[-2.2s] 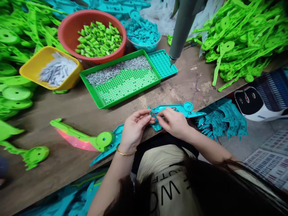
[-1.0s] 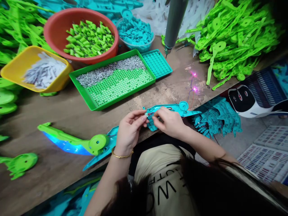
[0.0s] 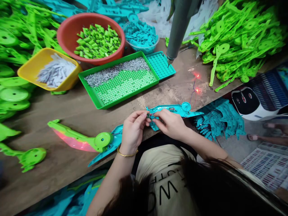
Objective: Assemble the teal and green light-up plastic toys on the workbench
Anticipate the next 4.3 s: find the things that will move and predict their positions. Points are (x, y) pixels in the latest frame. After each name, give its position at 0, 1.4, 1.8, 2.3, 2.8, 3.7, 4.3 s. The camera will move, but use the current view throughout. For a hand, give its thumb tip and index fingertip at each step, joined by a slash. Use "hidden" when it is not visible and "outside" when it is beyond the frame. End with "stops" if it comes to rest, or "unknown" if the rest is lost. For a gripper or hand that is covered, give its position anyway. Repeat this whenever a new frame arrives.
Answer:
left hand: (148, 114)/(148, 112) (146, 113)/(147, 114) (147, 113)/(147, 114) (152, 113)/(154, 111) (140, 112)/(142, 109) (153, 114)/(151, 109) (153, 113)/(151, 108)
right hand: (154, 120)/(153, 117) (153, 122)/(155, 115) (160, 125)/(161, 112) (176, 125)/(176, 100) (176, 120)/(177, 100) (167, 122)/(163, 104) (180, 119)/(175, 103)

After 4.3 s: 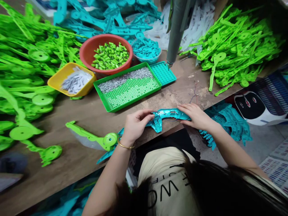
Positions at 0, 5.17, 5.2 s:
left hand: (156, 116)/(154, 111) (170, 123)/(177, 110) (171, 123)/(177, 111)
right hand: (181, 121)/(177, 107) (239, 127)/(243, 126) (240, 127)/(242, 126)

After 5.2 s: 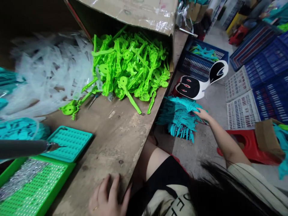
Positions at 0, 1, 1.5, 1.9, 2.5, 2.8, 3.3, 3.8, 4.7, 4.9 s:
left hand: (126, 185)/(117, 173) outside/(143, 195) unknown
right hand: (194, 111)/(196, 108) outside outside outside/(68, 207) (111, 203)/(108, 196) outside outside (111, 196)/(89, 189) (60, 136)/(65, 132) (61, 133)/(66, 130)

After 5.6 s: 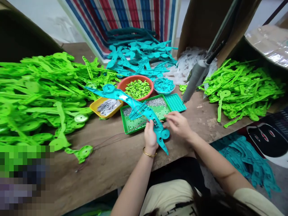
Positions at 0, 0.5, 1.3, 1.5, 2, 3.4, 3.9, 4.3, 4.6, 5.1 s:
empty teal battery tray: (176, 103) (174, 103) (197, 103) (197, 103) (197, 103) hidden hidden hidden hidden hidden
teal tray of button batteries: hidden hidden (174, 104) (174, 104) (179, 108) (191, 106) (176, 104) stops
left hand: (153, 118)/(156, 122) (153, 118)/(156, 122) (153, 118)/(156, 122) (152, 118)/(155, 122) (153, 118)/(156, 122) (152, 118)/(156, 121) (147, 116)/(152, 120) unknown
right hand: (171, 117)/(165, 115) (182, 102)/(181, 104) (187, 106)/(185, 107) (185, 106)/(182, 107) (188, 112)/(186, 111) (202, 108)/(197, 106) (183, 108)/(181, 107) (174, 114)/(172, 114) (157, 121)/(153, 122) (176, 110)/(174, 110)

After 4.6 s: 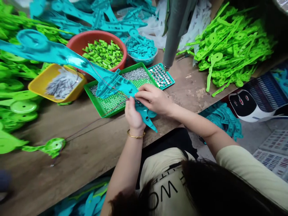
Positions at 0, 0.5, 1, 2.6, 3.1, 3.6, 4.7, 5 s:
teal toy bow shell: (108, 84) (109, 85) (110, 85) (115, 148) (138, 125) stops
thin red and blue LED wires: hidden hidden hidden (107, 193) (141, 148) (131, 136) (114, 126) (113, 125)
left hand: (130, 97)/(135, 103) (135, 93)/(137, 99) (128, 95)/(137, 99) (97, 206)/(108, 181) (124, 166)/(124, 161) (112, 153)/(113, 150) (86, 132)/(86, 131) (80, 135)/(77, 132)
right hand: (136, 98)/(133, 100) (160, 83)/(159, 84) (140, 97)/(139, 98) (142, 137)/(145, 135) (160, 130)/(161, 123) (163, 143)/(162, 135) (159, 129)/(153, 124) (161, 129)/(157, 126)

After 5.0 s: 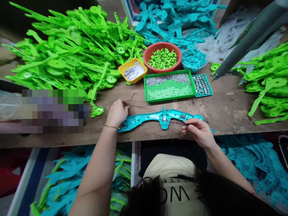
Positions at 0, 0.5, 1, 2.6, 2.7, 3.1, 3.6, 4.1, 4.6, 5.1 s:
teal toy bow shell: (165, 118) (165, 118) (165, 118) (165, 118) (165, 118) (165, 118) (165, 118) (166, 116) (172, 116) (171, 115)
thin red and blue LED wires: (151, 108) (148, 105) (155, 95) (195, 102) (195, 103) (176, 106) (170, 112) (197, 106) (199, 104) (199, 102)
left hand: (127, 106)/(126, 104) (122, 106)/(122, 106) (118, 93)/(115, 88) (184, 103)/(179, 104) (187, 104)/(181, 106) (174, 107)/(171, 106) (167, 111)/(168, 111) (165, 124)/(164, 116) (171, 124)/(168, 119) (171, 124)/(167, 117)
right hand: (188, 127)/(185, 123) (184, 124)/(182, 119) (201, 110)/(199, 106) unknown

